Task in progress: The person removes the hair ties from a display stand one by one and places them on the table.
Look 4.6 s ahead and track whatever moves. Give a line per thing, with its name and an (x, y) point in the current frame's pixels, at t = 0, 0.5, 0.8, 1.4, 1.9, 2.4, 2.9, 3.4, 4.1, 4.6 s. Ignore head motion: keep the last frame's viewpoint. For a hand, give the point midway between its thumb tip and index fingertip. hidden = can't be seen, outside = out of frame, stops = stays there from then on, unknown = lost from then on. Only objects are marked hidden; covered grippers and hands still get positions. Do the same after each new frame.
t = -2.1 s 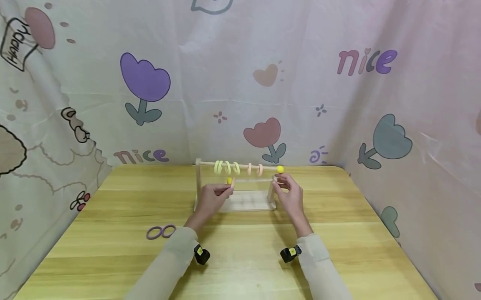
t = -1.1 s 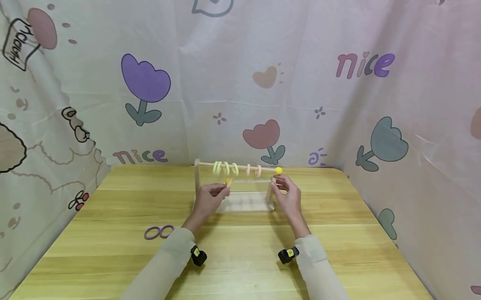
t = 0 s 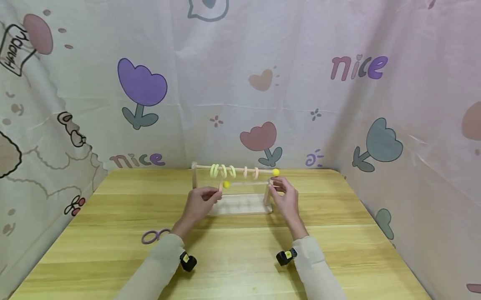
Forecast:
peach hair tie: (221, 187) (218, 193) (216, 196) (203, 205) (195, 212) (189, 217) (186, 225) (183, 230) (181, 233) (179, 235)
left hand: (216, 194) (212, 202) (207, 207) (194, 215) (185, 220) (180, 227) (175, 234) (174, 238) (171, 242) (169, 242)

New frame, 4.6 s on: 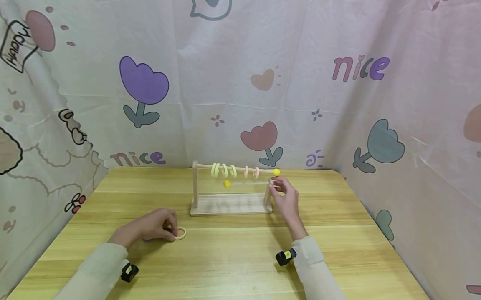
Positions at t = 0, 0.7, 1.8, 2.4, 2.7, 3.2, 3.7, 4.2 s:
left hand: (169, 241) (171, 197) (196, 162) (196, 164) (197, 165) (194, 164) stops

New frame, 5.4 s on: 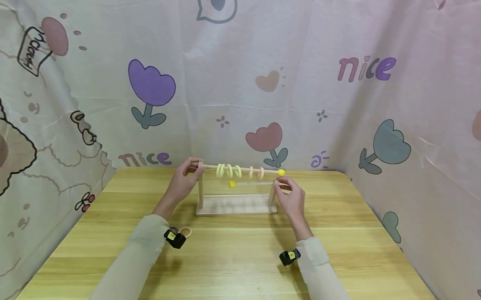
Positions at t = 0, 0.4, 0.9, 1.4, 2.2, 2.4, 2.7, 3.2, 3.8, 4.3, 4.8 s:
peach hair tie: (262, 173) (262, 173) (262, 173) (262, 173) (261, 173) (262, 173) (263, 173) (266, 173) (270, 174) (275, 173) (278, 174)
right hand: (272, 183) (273, 181) (265, 179) (261, 178) (257, 176) (258, 176) (258, 176) (264, 175) (270, 175) (274, 175) (279, 174)

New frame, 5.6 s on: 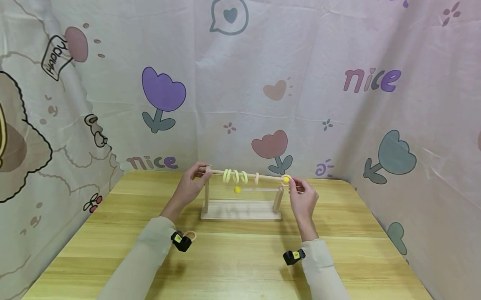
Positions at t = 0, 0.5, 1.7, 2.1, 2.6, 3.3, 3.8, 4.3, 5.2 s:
peach hair tie: (286, 180) (287, 181) (297, 177) (292, 177) (274, 185) (257, 197) (247, 204) (240, 209) (229, 218)
right hand: (288, 180) (290, 180) (300, 176) (294, 176) (275, 183) (256, 195) (245, 202) (238, 208) (227, 216)

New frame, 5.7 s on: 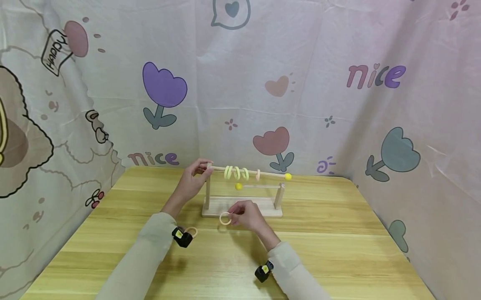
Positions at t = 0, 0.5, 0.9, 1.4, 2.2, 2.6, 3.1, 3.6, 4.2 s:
peach hair tie: (225, 218) (221, 222) (219, 223) (217, 224) (213, 225) (211, 226) (209, 228) (207, 230) (206, 232)
right hand: (223, 218) (218, 221) (216, 222) (215, 223) (210, 224) (208, 225) (207, 226) (204, 229) (203, 230)

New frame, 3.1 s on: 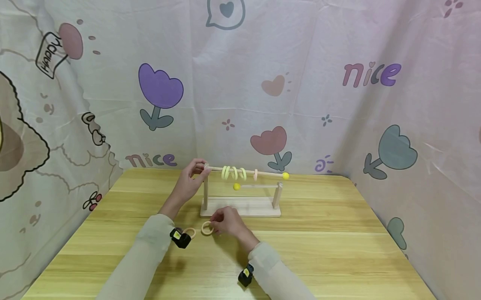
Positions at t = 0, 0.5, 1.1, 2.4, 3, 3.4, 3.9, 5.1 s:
peach hair tie: (256, 175) (256, 175) (256, 175) (256, 175) (256, 175) (256, 175) (256, 174) (272, 177)
right hand: (205, 227) (203, 230) (201, 231) (208, 227) (233, 196) (247, 185) (251, 180) (274, 178)

